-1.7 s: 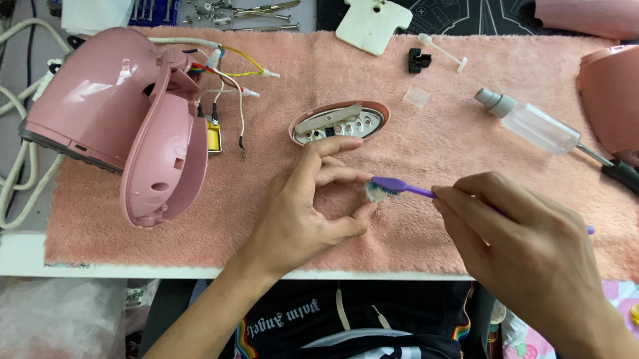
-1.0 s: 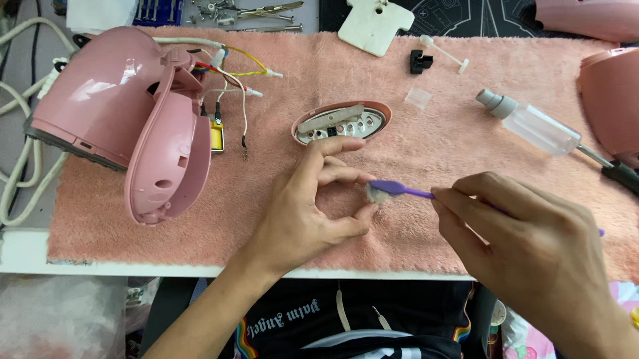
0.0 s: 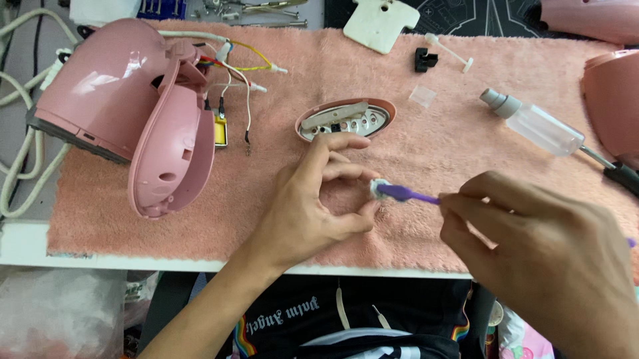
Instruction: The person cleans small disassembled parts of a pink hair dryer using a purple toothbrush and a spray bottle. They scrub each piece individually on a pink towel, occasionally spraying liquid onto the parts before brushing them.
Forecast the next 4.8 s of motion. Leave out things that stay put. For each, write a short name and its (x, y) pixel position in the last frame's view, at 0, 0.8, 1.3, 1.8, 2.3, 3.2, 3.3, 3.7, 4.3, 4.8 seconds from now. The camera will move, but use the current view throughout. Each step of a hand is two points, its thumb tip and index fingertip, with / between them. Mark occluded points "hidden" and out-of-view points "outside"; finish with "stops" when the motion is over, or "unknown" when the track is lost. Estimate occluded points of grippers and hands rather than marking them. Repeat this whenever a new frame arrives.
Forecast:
purple toothbrush: (501, 213) (423, 207) (427, 204) (418, 207) (429, 208) (487, 193) (493, 177) (480, 177) (488, 178) (488, 178)
small round whitish cap: (378, 188) (383, 190) (379, 196) (381, 189) (379, 191) (383, 201) (385, 199) (387, 199) (396, 194) (511, 13)
left hand: (380, 211)/(366, 146) (380, 207)/(368, 147) (375, 218)/(357, 143) (374, 215)/(348, 121) (373, 219)/(346, 130) (376, 219)/(348, 138) (378, 219)/(348, 137) (380, 219)/(355, 139) (393, 206)/(358, 144) (376, 198)/(373, 169)
right hand: (444, 198)/(448, 210) (417, 209)/(419, 209) (422, 203)/(417, 201) (414, 204)/(412, 204) (421, 206)/(418, 206) (481, 191)/(481, 189) (490, 174)/(493, 170) (464, 176)/(475, 157) (412, 199)/(401, 201) (520, 23)/(521, 28)

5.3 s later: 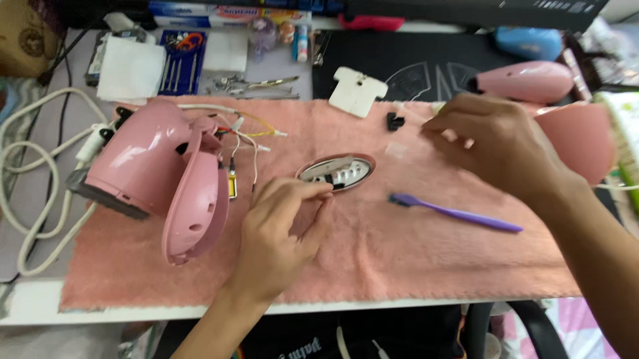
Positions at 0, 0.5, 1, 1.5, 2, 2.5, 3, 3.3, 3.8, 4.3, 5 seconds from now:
flat translucent strip with a hole: (327, 168) (324, 168) (375, 221) (380, 229) (375, 230) (375, 230) (375, 230) (375, 230) (380, 224) (385, 217) (357, 230)
clear spray bottle: (483, 167) (483, 167) (483, 167) (483, 167) (527, 163) (421, 258) (435, 263) (450, 255) (480, 266) (484, 271) (419, 245)
left hand: (330, 200)/(330, 188) (316, 193)/(313, 190) (374, 228)/(365, 214) (376, 243)/(368, 223) (370, 277)/(369, 214) (328, 233)/(343, 202) (312, 227)/(338, 203) (346, 253)/(362, 222) (398, 237)/(394, 221) (388, 217)/(383, 200) (324, 233)/(322, 214)
right hand: (429, 134)/(425, 134) (337, 166)/(338, 161) (390, 228)/(390, 217) (491, 165)/(507, 147) (521, 168)/(520, 130) (403, 270)/(393, 221) (414, 274)/(410, 240) (427, 262)/(427, 228) (454, 272)/(466, 232) (459, 272)/(467, 232) (408, 263)/(397, 223)

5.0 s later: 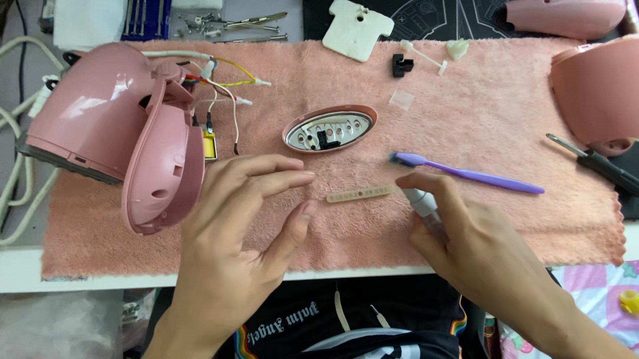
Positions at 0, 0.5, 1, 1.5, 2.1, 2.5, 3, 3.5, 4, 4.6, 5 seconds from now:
purple toothbrush: (467, 175) (467, 175) (467, 175) (483, 161) (446, 200) (426, 197) (426, 195) (423, 188) (443, 189) (469, 188) (472, 190)
flat translucent strip with a hole: (359, 193) (359, 193) (359, 193) (367, 192) (374, 191) (373, 197) (374, 196) (375, 195) (381, 195) stops
clear spray bottle: (427, 211) (396, 204) (477, 85) (501, 93) stops
left hand: (311, 202)/(309, 178) (271, 206)/(289, 179) (323, 207)/(326, 183) (347, 204)/(338, 194) (348, 205)/(352, 181) (343, 199)/(344, 189) (351, 206)/(340, 194) (350, 203)/(344, 189) (350, 202)/(345, 195) (351, 200)/(352, 186) (353, 200)/(353, 186)
right hand: (413, 231)/(403, 187) (374, 222)/(364, 180) (475, 101)/(458, 58) (484, 165)/(479, 154) (446, 202)/(442, 194) (423, 202)/(418, 195) (415, 198)/(410, 193) (400, 189)/(396, 186) (435, 193)/(428, 185) (467, 187)/(458, 182) (475, 187)/(464, 182)

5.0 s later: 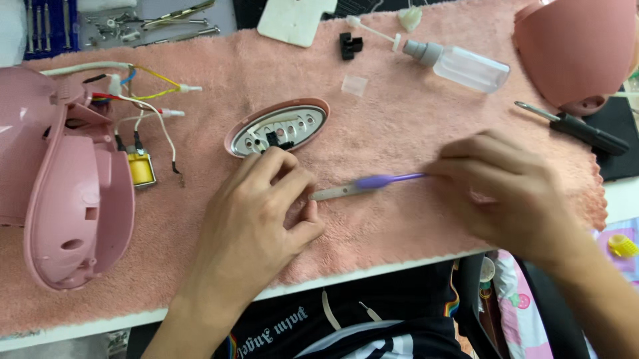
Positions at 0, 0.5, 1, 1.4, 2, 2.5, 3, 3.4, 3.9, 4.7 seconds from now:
purple toothbrush: (439, 175) (416, 179) (435, 174) (436, 180) (397, 142) (382, 150) (387, 130) (375, 153) (377, 153) (410, 122)
flat translucent strip with a hole: (344, 189) (344, 190) (342, 190) (347, 192) (355, 192) (355, 195) (356, 189) (358, 195) (354, 199) (359, 200)
left hand: (309, 207)/(307, 193) (308, 208)/(302, 201) (309, 207)/(302, 198) (310, 208)/(305, 199) (344, 203)/(346, 195) (340, 198)/(351, 187) (337, 196)/(342, 191) (344, 198)/(349, 188) (343, 202)/(347, 195) (342, 202)/(353, 191)
right hand: (437, 176)/(425, 171) (398, 187)/(389, 183) (420, 181)/(410, 174) (422, 190)/(413, 181) (418, 152)/(382, 169) (409, 154)/(369, 173) (401, 123)/(378, 143) (381, 158)/(361, 178) (396, 156)/(374, 179) (401, 130)/(386, 151)

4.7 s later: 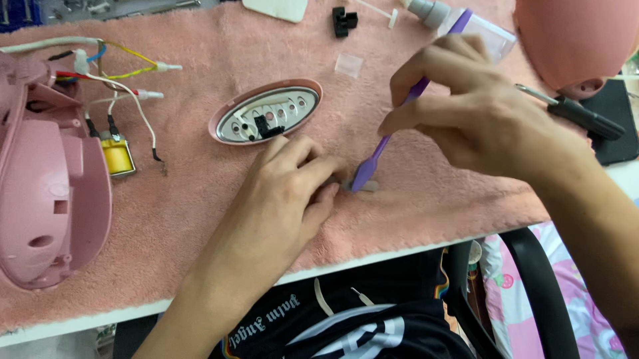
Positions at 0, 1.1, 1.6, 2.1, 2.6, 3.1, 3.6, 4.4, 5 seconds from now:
purple toothbrush: (409, 103) (394, 104) (394, 110) (387, 112) (384, 115) (443, 149) (439, 158) (446, 154) (452, 152)
flat translucent strip with a hole: (355, 185) (356, 182) (354, 180) (346, 179) (341, 176) stops
left hand: (338, 188)/(350, 177) (340, 187)/(350, 171) (338, 189)/(347, 171) (316, 195)/(335, 137) (307, 197)/(336, 124) (310, 193)/(334, 116) (304, 194)/(333, 119) (308, 197)/(332, 126) (308, 197)/(330, 121)
right hand: (400, 111)/(384, 134) (411, 113)/(378, 128) (406, 117)/(389, 127) (398, 124)/(373, 133) (405, 123)/(364, 127) (448, 152)/(408, 152) (430, 168)/(392, 165) (450, 173)/(394, 161) (450, 162)/(400, 157)

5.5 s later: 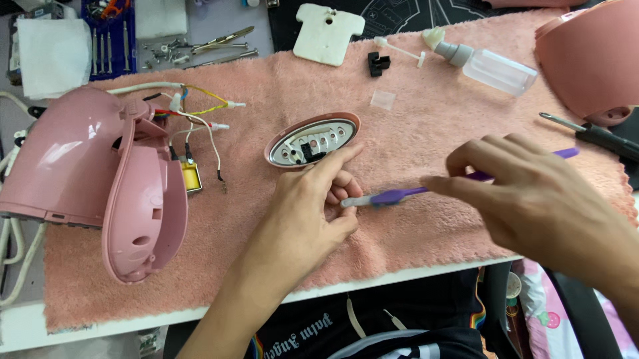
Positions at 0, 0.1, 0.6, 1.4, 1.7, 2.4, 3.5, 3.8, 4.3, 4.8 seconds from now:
purple toothbrush: (473, 177) (479, 170) (468, 179) (477, 173) (463, 193) (535, 170) (446, 171) (420, 178) (431, 171) (447, 173)
flat translucent strip with a hole: (372, 199) (374, 199) (375, 199) (376, 199) (374, 197) (385, 195) (344, 199) stops
left hand: (344, 211)/(366, 144) (344, 213)/(365, 146) (345, 211)/(367, 145) (346, 212)/(368, 148) (346, 210)/(365, 149) (363, 213)/(373, 161) (347, 208)/(349, 139) (344, 218)/(351, 138) (347, 212)/(354, 136) (345, 211)/(353, 137)
right hand: (482, 187)/(425, 183) (476, 180)/(428, 177) (478, 189)/(423, 186) (464, 179)/(440, 172) (477, 202)/(440, 189) (528, 172)/(522, 165) (439, 174)/(416, 174) (406, 183)/(387, 179) (420, 179)/(402, 173) (457, 169)/(414, 170)

